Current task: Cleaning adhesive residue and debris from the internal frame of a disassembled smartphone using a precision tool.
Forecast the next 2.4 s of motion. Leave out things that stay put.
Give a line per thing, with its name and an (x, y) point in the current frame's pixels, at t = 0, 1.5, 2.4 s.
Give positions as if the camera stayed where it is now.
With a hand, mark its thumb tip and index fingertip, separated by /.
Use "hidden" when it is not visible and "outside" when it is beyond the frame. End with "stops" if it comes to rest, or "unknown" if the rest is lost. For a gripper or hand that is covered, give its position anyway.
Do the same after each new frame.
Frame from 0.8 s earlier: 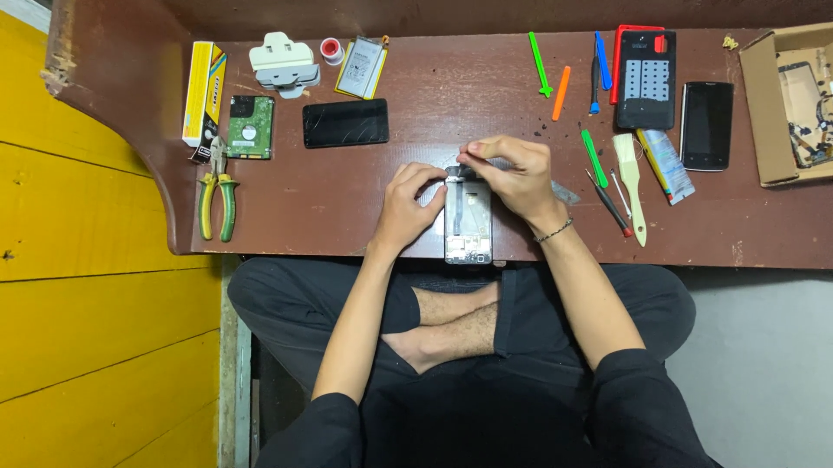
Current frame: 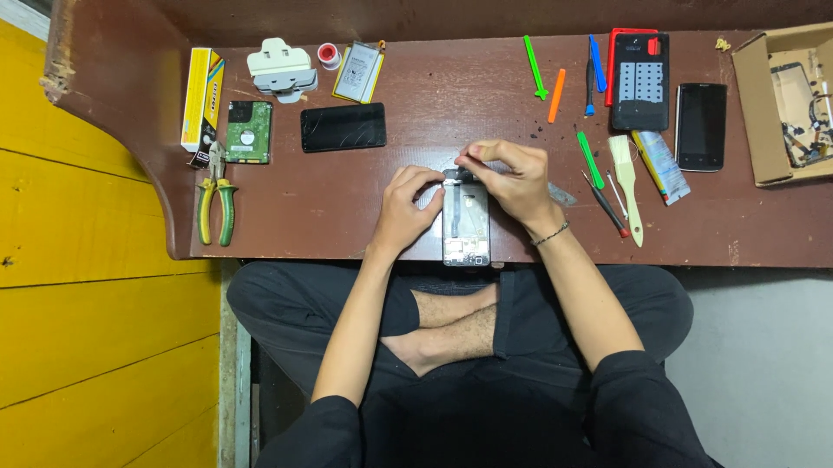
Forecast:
thin dark precision knife: (474, 164) (521, 182) (532, 208)
left hand: (442, 190)/(445, 178) (440, 189)/(444, 179) (469, 270)/(463, 238)
right hand: (462, 158)/(468, 157) (529, 184)/(529, 190) (529, 209)/(527, 208)

